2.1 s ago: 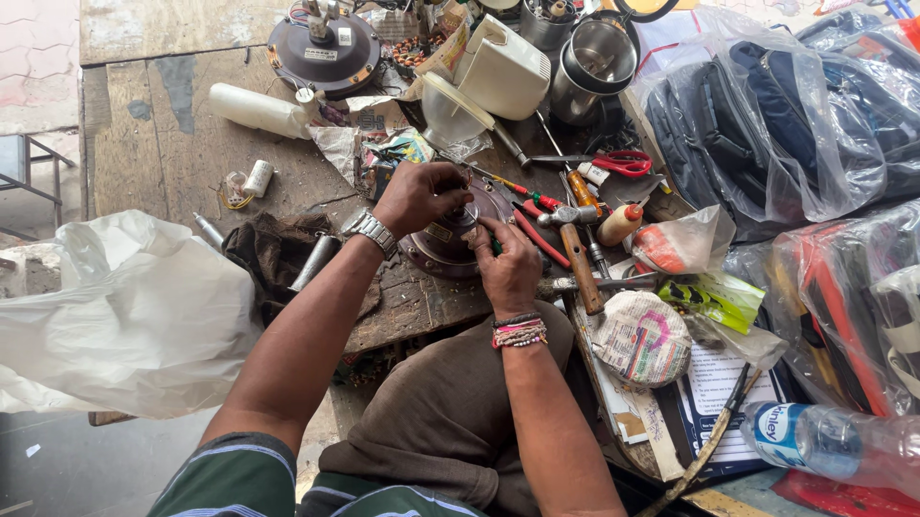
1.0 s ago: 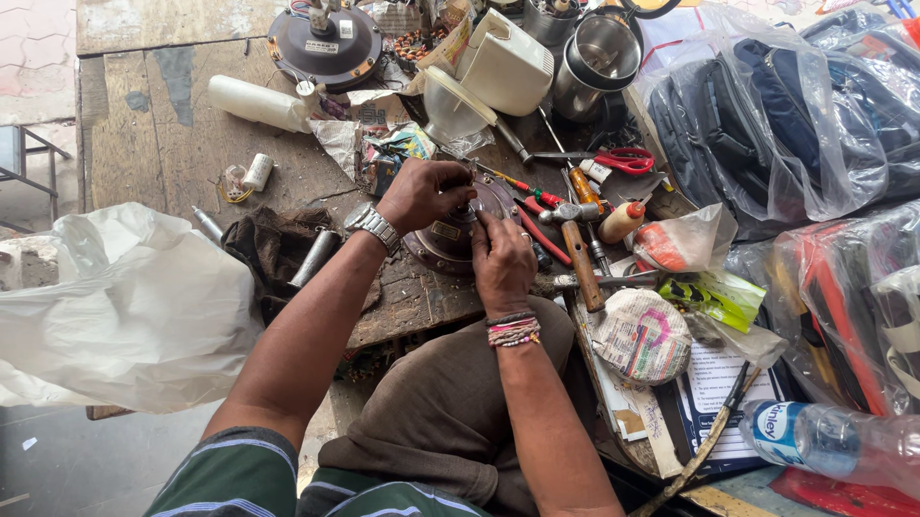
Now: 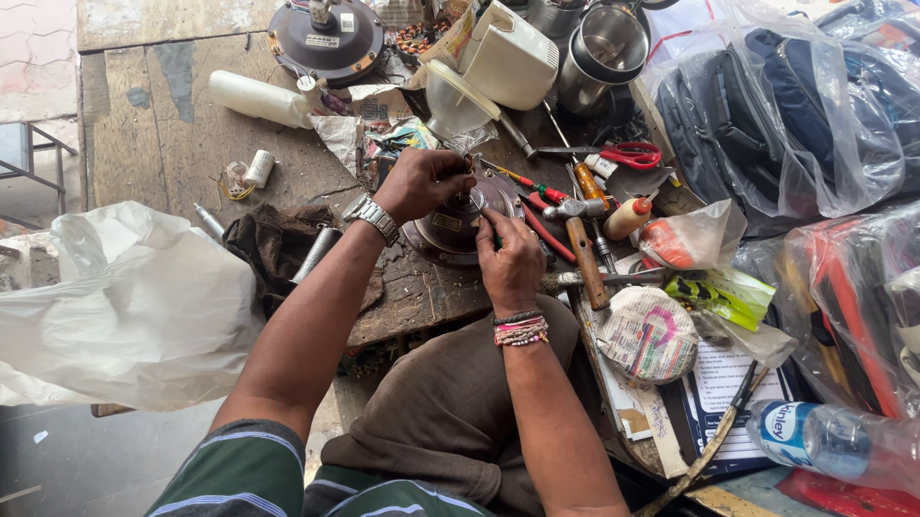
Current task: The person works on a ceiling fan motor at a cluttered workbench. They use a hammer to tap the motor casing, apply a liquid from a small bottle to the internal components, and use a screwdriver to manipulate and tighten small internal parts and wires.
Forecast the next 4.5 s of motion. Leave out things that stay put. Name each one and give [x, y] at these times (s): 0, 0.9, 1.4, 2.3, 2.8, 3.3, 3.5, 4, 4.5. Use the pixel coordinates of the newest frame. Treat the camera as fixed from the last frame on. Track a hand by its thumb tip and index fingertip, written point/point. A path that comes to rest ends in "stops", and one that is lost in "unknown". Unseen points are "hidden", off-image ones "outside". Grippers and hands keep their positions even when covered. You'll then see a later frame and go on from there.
small green-handled screwdriver: [489, 227] [488, 225] [493, 223] [498, 210] [499, 217] [478, 247] stops
left hand: [472, 182]/[469, 175] [476, 188]/[469, 178] [477, 195]/[470, 183] [473, 204]/[473, 187] stops
right hand: [481, 221]/[487, 210] [479, 222]/[485, 209] [484, 220]/[490, 212] [503, 217]/[490, 203] [496, 218]/[491, 205] [476, 249]/[474, 249] [472, 244]/[464, 244] [474, 236]/[463, 241] [478, 231]/[471, 241]

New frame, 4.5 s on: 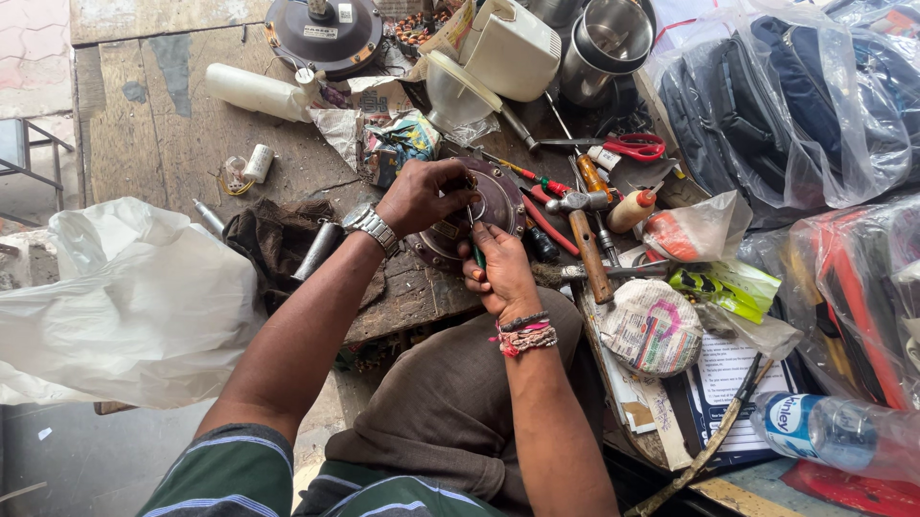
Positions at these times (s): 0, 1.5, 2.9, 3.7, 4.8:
small green-handled screwdriver: [477, 244] [460, 238] [490, 237] [493, 229] [492, 221]
right hand: [479, 224]/[471, 234] [468, 223]/[458, 231] [486, 236]/[489, 225] [487, 232]/[491, 215] [483, 218]/[484, 212]

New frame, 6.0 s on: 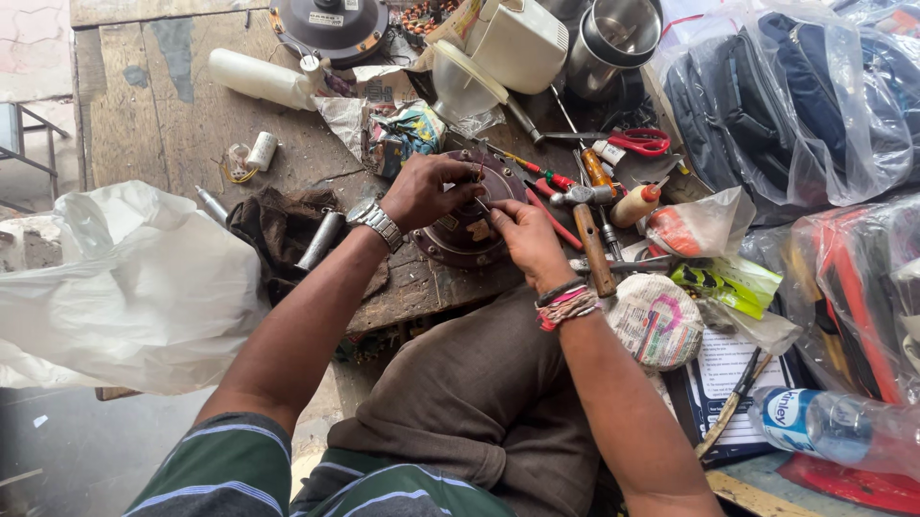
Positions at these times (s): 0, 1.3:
small green-handled screwdriver: [494, 215] [564, 202]
left hand: [480, 190]/[478, 176] [437, 246]/[440, 228]
right hand: [488, 212]/[480, 206] [559, 226]/[558, 210]

